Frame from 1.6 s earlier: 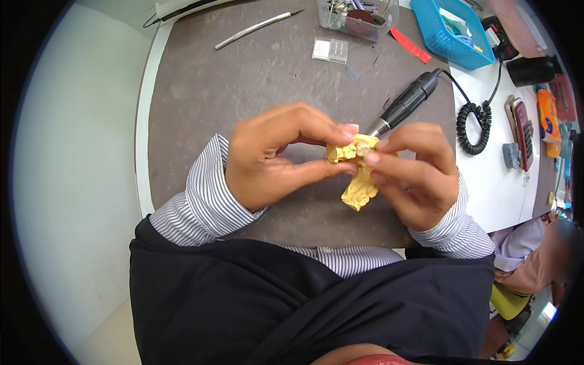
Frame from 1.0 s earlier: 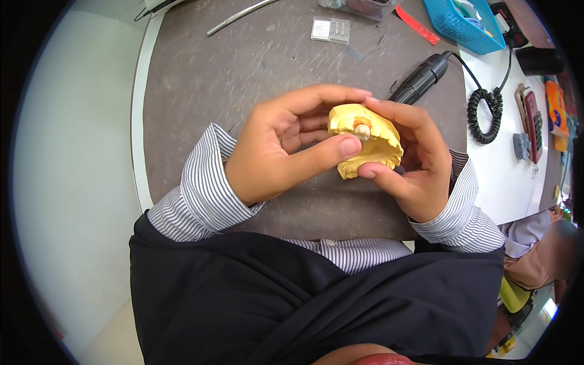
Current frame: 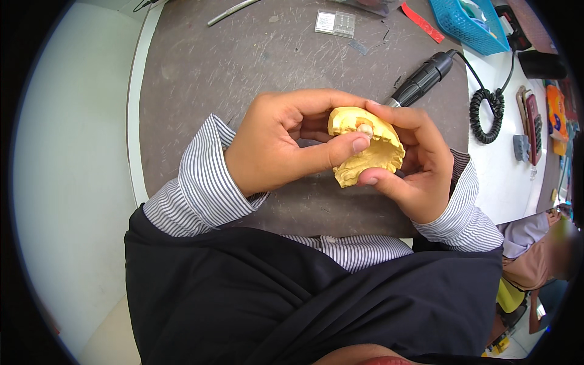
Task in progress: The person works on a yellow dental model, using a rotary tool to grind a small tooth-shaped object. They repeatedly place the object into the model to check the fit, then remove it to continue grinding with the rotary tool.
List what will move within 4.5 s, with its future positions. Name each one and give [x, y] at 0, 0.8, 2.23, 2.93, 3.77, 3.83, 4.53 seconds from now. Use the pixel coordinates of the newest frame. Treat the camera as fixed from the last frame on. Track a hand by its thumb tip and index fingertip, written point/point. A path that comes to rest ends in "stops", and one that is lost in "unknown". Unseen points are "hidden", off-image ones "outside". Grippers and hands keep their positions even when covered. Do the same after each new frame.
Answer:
yellow dental model: [369, 148] [367, 149] [368, 147] [365, 141] [349, 127] [352, 131] [358, 137]
left hand: [362, 146]/[369, 109] [341, 132]/[358, 109] [347, 128]/[358, 112] [343, 124]/[355, 107] [333, 112]/[343, 95] [330, 112]/[339, 95] [335, 120]/[349, 105]
right hand: [362, 178]/[373, 106] [362, 173]/[366, 106] [363, 160]/[364, 113] [358, 155]/[358, 111] [344, 147]/[346, 104] [345, 147]/[345, 105] [344, 155]/[353, 110]

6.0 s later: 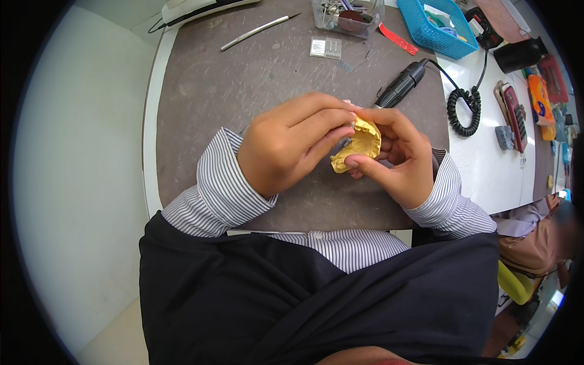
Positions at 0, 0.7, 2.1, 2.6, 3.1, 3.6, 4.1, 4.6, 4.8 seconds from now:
yellow dental model: [360, 145] [358, 145] [347, 110] [296, 123] stops
small tooth-shaped crown: hidden hidden [317, 81] [312, 71] [315, 74] [339, 99] [349, 121] [358, 141] [360, 145]
black and silver rotary tool: [399, 88] [399, 88] [399, 88] [399, 88] [379, 96] [456, 88] [509, 126] [454, 178] [450, 177]
left hand: [341, 133]/[352, 115] [341, 133]/[347, 115] [303, 90]/[323, 68] [298, 77]/[320, 55] [307, 81]/[324, 64] [338, 114]/[347, 88] [343, 136]/[349, 111] [347, 158]/[357, 130] [347, 161]/[359, 135]
right hand: [353, 160]/[357, 114] [353, 155]/[353, 117] [353, 102]/[346, 76] [378, 90]/[370, 67] [366, 89]/[401, 53] [459, 83]/[453, 63] [546, 142]/[519, 71] [444, 199]/[449, 159] [419, 191]/[438, 166]

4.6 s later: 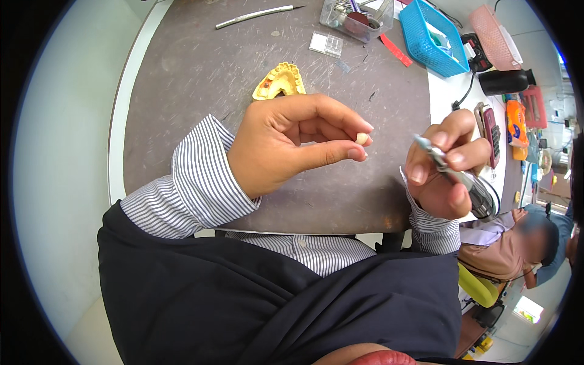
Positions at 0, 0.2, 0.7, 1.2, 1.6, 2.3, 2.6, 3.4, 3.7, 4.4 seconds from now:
small tooth-shaped crown: [362, 139] [364, 143] [365, 146] [365, 148] [364, 146] [365, 148] [367, 150] [370, 150] stops
black and silver rotary tool: [465, 181] [460, 180] [446, 181] [445, 181] [444, 179] [439, 181] [440, 181] [444, 179] stops
left hand: [349, 155]/[363, 127] [348, 158]/[364, 133] [350, 162]/[363, 136] [350, 160]/[362, 137] [350, 158]/[364, 136] [350, 159]/[364, 137] [351, 160]/[365, 138] [354, 159]/[367, 139] stops
right hand: [449, 201]/[455, 165] [424, 193]/[443, 171] [394, 172]/[423, 158] [389, 171]/[416, 161] stops

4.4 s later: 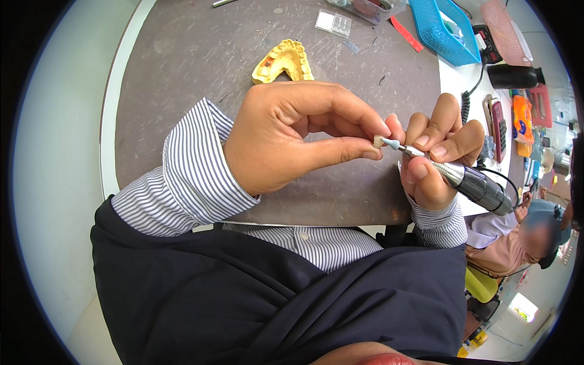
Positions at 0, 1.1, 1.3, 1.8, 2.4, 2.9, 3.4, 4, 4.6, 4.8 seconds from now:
small tooth-shaped crown: [379, 141] [380, 141] [380, 142] [379, 140] [379, 141] [379, 128] [371, 134] [367, 114] [364, 105] [367, 112]
black and silver rotary tool: [464, 179] [464, 178] [464, 181] [462, 181] [464, 176] [476, 164] [434, 213] [460, 189] stops
left hand: [364, 152]/[377, 129] [361, 154]/[378, 129] [361, 153]/[378, 129] [360, 152]/[377, 129] [361, 151]/[377, 129] [362, 144]/[379, 116] [356, 144]/[374, 124] [359, 133]/[377, 103] [356, 123]/[374, 91] [355, 129]/[372, 97]
right hand: [404, 166]/[440, 155] [404, 164]/[440, 153] [405, 166]/[441, 157] [403, 163]/[437, 154] [406, 160]/[440, 152] [441, 140]/[466, 134] [386, 167]/[422, 173] [411, 131]/[445, 136] [417, 133]/[440, 137] [407, 144]/[441, 141]

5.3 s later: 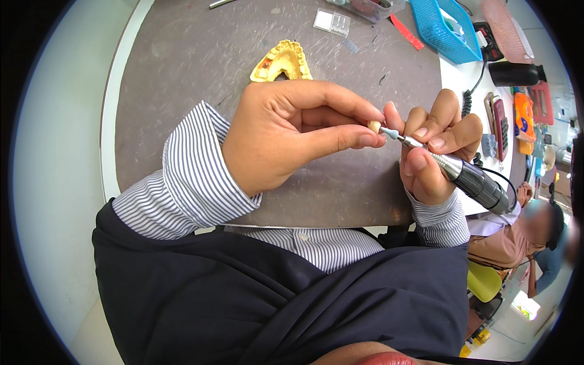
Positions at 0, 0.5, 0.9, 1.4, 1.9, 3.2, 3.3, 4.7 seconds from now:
small tooth-shaped crown: [374, 127] [375, 126] [375, 126] [375, 126] [375, 126] [375, 128] [374, 128] [367, 117]
black and silver rotary tool: [462, 173] [461, 170] [460, 169] [461, 170] [462, 171] [462, 170] [461, 170] [437, 103]
right hand: [406, 153]/[439, 144] [402, 152]/[436, 143] [402, 150]/[437, 142] [403, 150]/[435, 143] [402, 150]/[436, 143] [401, 149]/[435, 142] [401, 148]/[436, 141] [402, 80]/[403, 95]

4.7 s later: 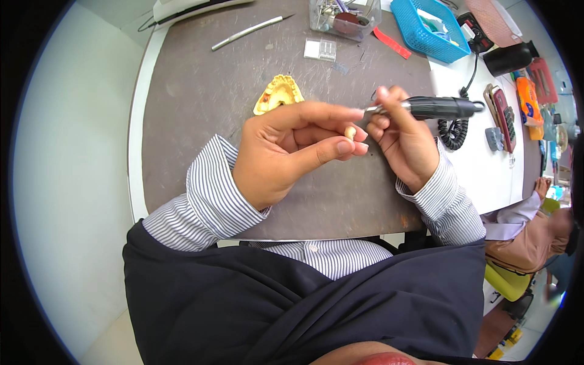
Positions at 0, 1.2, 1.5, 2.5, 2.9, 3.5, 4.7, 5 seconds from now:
yellow dental model: [279, 95] [279, 95] [279, 95] [298, 101] [316, 104] [351, 140] [355, 150] [359, 155]
small tooth-shaped crown: [349, 133] [339, 122] [340, 120] [400, 78] [403, 73] [363, 117] [358, 127] [372, 145]
black and silver rotary tool: [424, 108] [380, 88] [385, 92] stops
left hand: [346, 147]/[354, 119] [328, 121]/[333, 113] [332, 123]/[340, 105] [307, 125]/[303, 72] [313, 136]/[310, 71] [347, 176]/[356, 83] [342, 179]/[366, 100] [341, 170]/[380, 135]
right hand: [386, 92]/[391, 106] [372, 105]/[377, 80] [383, 98]/[388, 74] [403, 89]/[400, 70] [413, 81]/[402, 67] [368, 126]/[369, 108] [371, 140]/[370, 123] [375, 151]/[381, 140]

